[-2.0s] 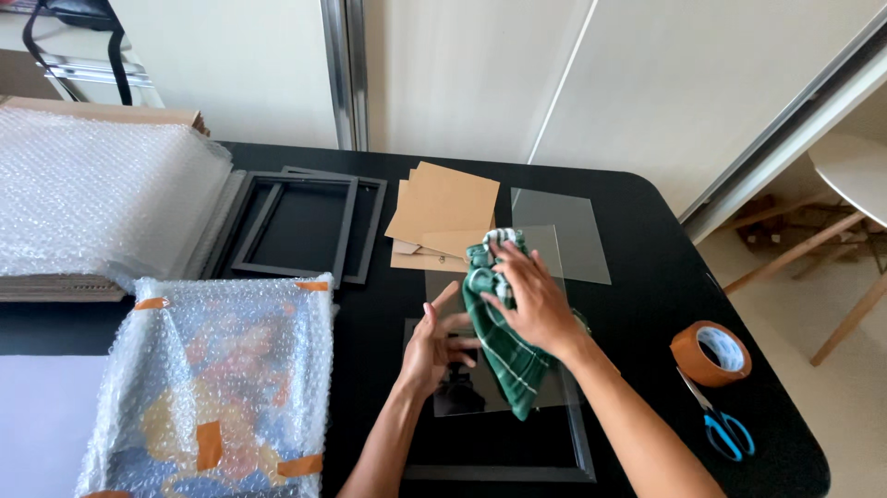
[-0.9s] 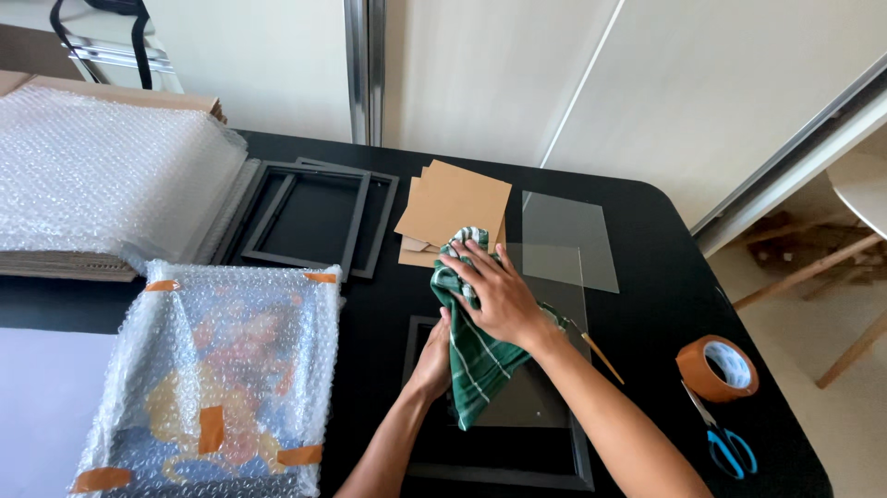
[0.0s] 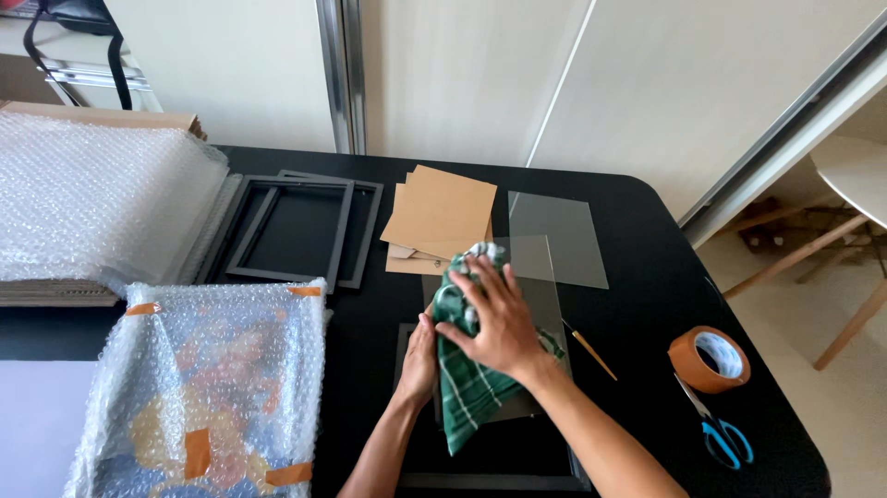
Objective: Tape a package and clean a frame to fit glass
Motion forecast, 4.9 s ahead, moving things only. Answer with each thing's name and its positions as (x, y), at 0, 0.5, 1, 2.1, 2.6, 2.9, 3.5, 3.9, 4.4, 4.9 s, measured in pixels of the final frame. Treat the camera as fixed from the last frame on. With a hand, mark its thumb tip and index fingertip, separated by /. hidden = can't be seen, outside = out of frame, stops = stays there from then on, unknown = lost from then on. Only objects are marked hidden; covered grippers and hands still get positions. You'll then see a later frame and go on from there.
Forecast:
clear glass pane: (499, 329) (494, 335) (486, 331) (471, 321) (451, 314) (450, 312) (456, 316) (453, 317) (472, 325) (477, 327)
green plaid cloth: (478, 353) (488, 323) (461, 358) (463, 381) (516, 372) (490, 408) (487, 365) (475, 331) (475, 389) (453, 364)
left hand: (423, 314)/(441, 295) (423, 317)/(443, 297) (393, 307)/(448, 300) (400, 305)/(422, 291) (379, 306)/(401, 289) (372, 304)/(395, 287) (381, 305)/(402, 288) (380, 299)/(403, 283) (393, 305)/(420, 288) (383, 304)/(417, 292)
right hand: (431, 325)/(445, 274) (466, 285)/(475, 241) (421, 328)/(415, 280) (416, 357)/(407, 310) (489, 353)/(471, 313) (481, 414)/(427, 374) (487, 382)/(432, 335) (477, 314)/(434, 272) (464, 384)/(411, 352) (445, 343)/(401, 306)

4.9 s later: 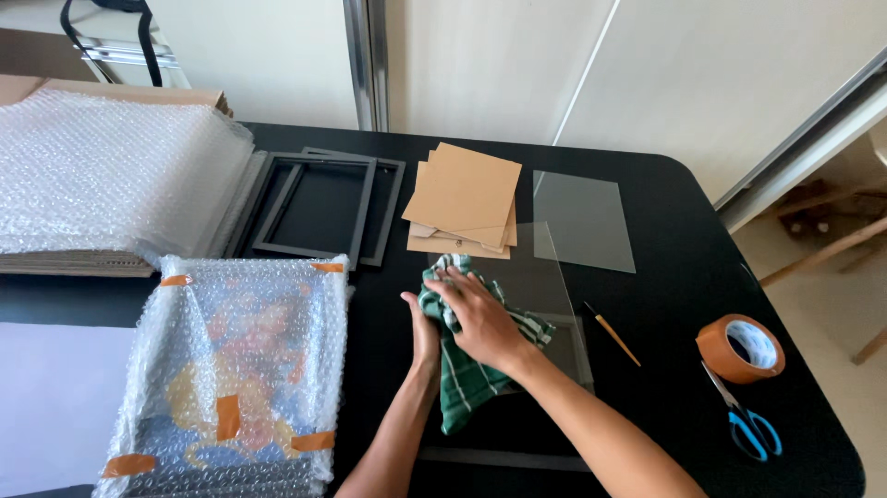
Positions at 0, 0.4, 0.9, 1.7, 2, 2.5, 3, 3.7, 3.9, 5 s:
clear glass pane: (499, 307) (488, 304) (500, 312) (496, 308) (478, 299) (470, 278) (497, 271) (490, 305) (488, 305) (483, 316)
green plaid cloth: (474, 343) (529, 328) (482, 323) (537, 302) (512, 369) (573, 333) (529, 348) (555, 355) (550, 357) (507, 288)
left hand: (405, 282)/(439, 270) (416, 281)/(441, 269) (429, 288)/(448, 282) (426, 285)/(447, 275) (405, 289)/(424, 276) (396, 287)/(409, 270) (446, 294)/(438, 273) (405, 284)/(453, 268) (414, 288)/(446, 272) (406, 287)/(441, 272)
right hand: (466, 322)/(423, 284) (534, 309)/(499, 262) (471, 301)/(433, 267) (535, 279)/(518, 240) (501, 357)/(457, 322) (600, 292)/(597, 299) (530, 323)/(542, 308) (516, 367)/(500, 356) (511, 372)/(486, 363) (492, 312)/(464, 276)

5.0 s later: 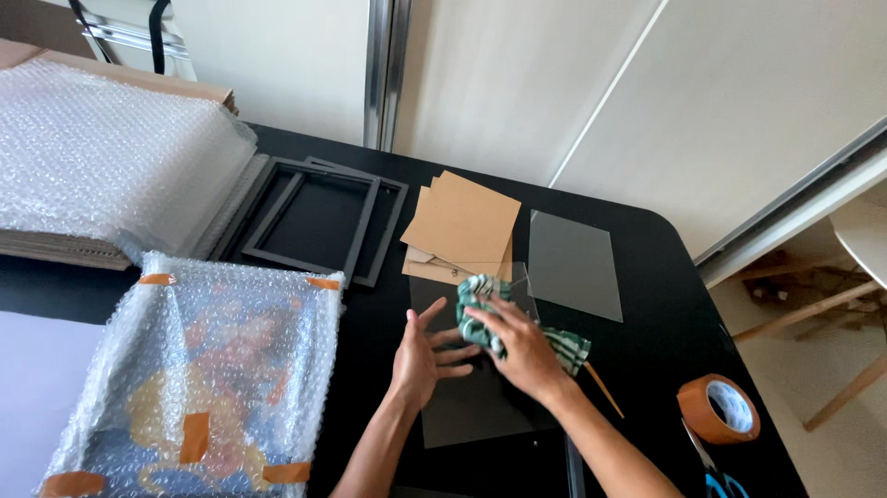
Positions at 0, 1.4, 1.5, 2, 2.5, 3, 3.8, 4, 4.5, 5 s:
green plaid cloth: (507, 325) (529, 318) (505, 326) (467, 306) (513, 315) (520, 313) (476, 319) (482, 315) (477, 311) (469, 345)
left hand: (410, 313)/(443, 301) (400, 307)/(436, 298) (401, 306)/(435, 298) (417, 312)/(457, 309) (410, 309)/(446, 301) (406, 308)/(443, 296) (412, 311)/(445, 304) (415, 312)/(448, 308) (416, 314)/(454, 315) (401, 314)/(436, 314)
right hand: (488, 348)/(466, 308) (482, 301)/(493, 301) (462, 330)/(460, 312) (432, 321)/(414, 288) (472, 293)/(474, 267) (477, 301)/(475, 273) (444, 326)/(434, 297) (443, 311)/(438, 281) (436, 303)/(432, 277) (432, 368)/(413, 337)

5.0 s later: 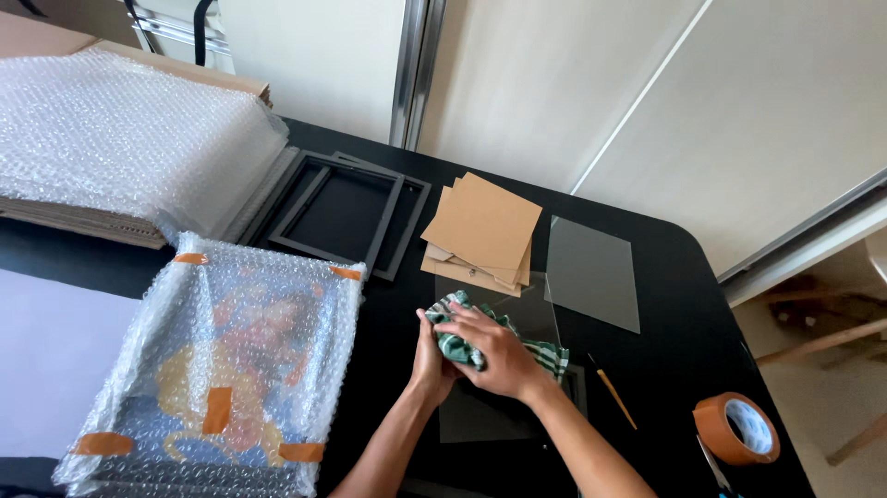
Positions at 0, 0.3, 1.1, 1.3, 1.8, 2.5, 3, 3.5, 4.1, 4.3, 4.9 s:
clear glass pane: (499, 353) (497, 354) (492, 350) (489, 343) (489, 345) (489, 339) (486, 335) (480, 333) (480, 329) (479, 327) (475, 321)
green plaid cloth: (485, 340) (489, 339) (520, 342) (535, 359) (536, 362) (505, 398) (527, 401) (533, 387) (538, 398) (507, 434) (557, 381)
left hand: (419, 306)/(453, 309) (416, 307)/(451, 310) (409, 303)/(454, 296) (412, 299)/(457, 292) (413, 302)/(454, 296) (414, 303)/(453, 294) (410, 304)/(450, 294) (406, 298)/(444, 294) (402, 300)/(439, 287) (401, 299)/(439, 288) (396, 298)/(428, 283)
right hand: (448, 360)/(431, 328) (456, 353)/(443, 321) (486, 347)/(475, 318) (496, 344)/(488, 319) (502, 325)/(502, 301) (454, 407)/(437, 382) (488, 384)/(473, 362) (489, 378)/(481, 355) (503, 389)/(499, 363) (490, 458)/(453, 426) (555, 379)/(572, 352)

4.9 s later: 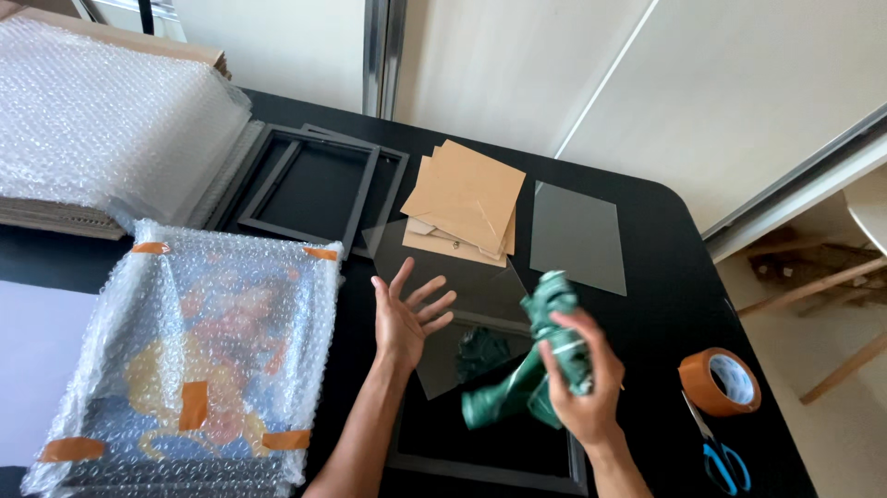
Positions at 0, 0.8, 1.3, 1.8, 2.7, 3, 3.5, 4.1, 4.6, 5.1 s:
clear glass pane: (459, 296) (470, 303) (477, 303) (500, 333) (490, 295) (567, 273) (486, 302) (499, 319) (497, 321) (469, 299)
green plaid cloth: (543, 353) (559, 297) (545, 364) (556, 346) (511, 364) (574, 354) (545, 363) (537, 315) (505, 280) (656, 314)
left hand: (375, 278)/(409, 259) (372, 280)/(421, 261) (435, 290)/(430, 262) (462, 305)/(465, 276) (442, 294)/(432, 271) (463, 299)/(442, 272) (406, 284)/(463, 262) (441, 297)/(471, 269) (434, 294)/(469, 275) (402, 287)/(432, 252)
right hand: (542, 350)/(558, 322) (565, 270)/(572, 255) (553, 342)/(548, 313) (584, 319)/(575, 313) (519, 354)/(528, 347) (580, 342)/(606, 339) (499, 414)/(494, 365) (503, 362)/(487, 309) (485, 316)/(451, 278) (706, 303)/(717, 306)

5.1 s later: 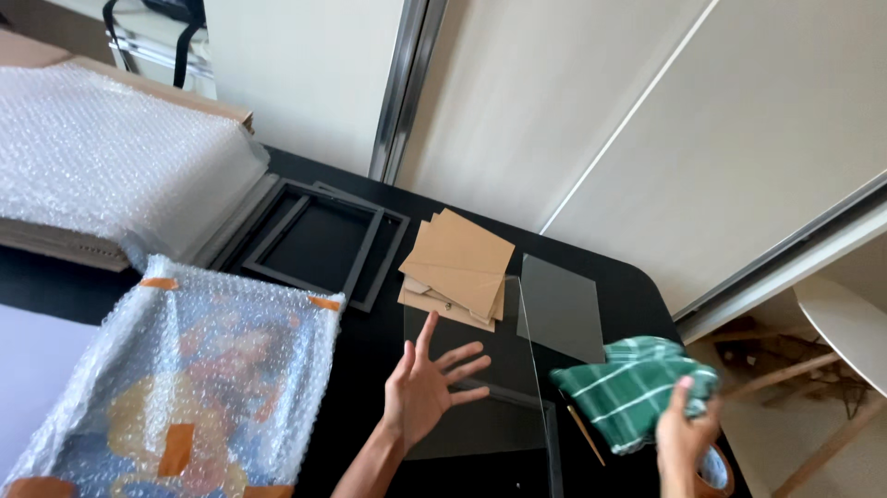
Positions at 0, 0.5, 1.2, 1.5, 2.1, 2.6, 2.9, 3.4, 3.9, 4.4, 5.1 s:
clear glass pane: (470, 360) (465, 361) (515, 448) (498, 459) (489, 434) (495, 392) (483, 400) (481, 409) (479, 412) (481, 411) (470, 421)
green plaid cloth: (635, 390) (632, 442) stops
dark grey picture frame: (468, 454) (468, 454) (468, 454) (468, 454) (495, 450) (487, 414) stops
left hand: (410, 343)/(436, 313) (409, 347)/(441, 321) (459, 376)/(461, 374) (422, 424)/(424, 415) (435, 458)/(424, 441) (411, 376)/(399, 385) (401, 351)/(394, 348) (405, 366)/(401, 351) (403, 365)/(402, 352) (402, 365)/(402, 352) (418, 378)/(404, 356)
right hand: (681, 380)/(691, 384) (582, 423)/(603, 384) (586, 454)/(572, 432) (651, 453)/(578, 428) (564, 435)/(565, 406) (563, 382)/(561, 363) (554, 381)/(551, 361) (550, 385)/(547, 364) (548, 387)/(545, 367) (549, 388)/(546, 368) (545, 408)/(541, 387)

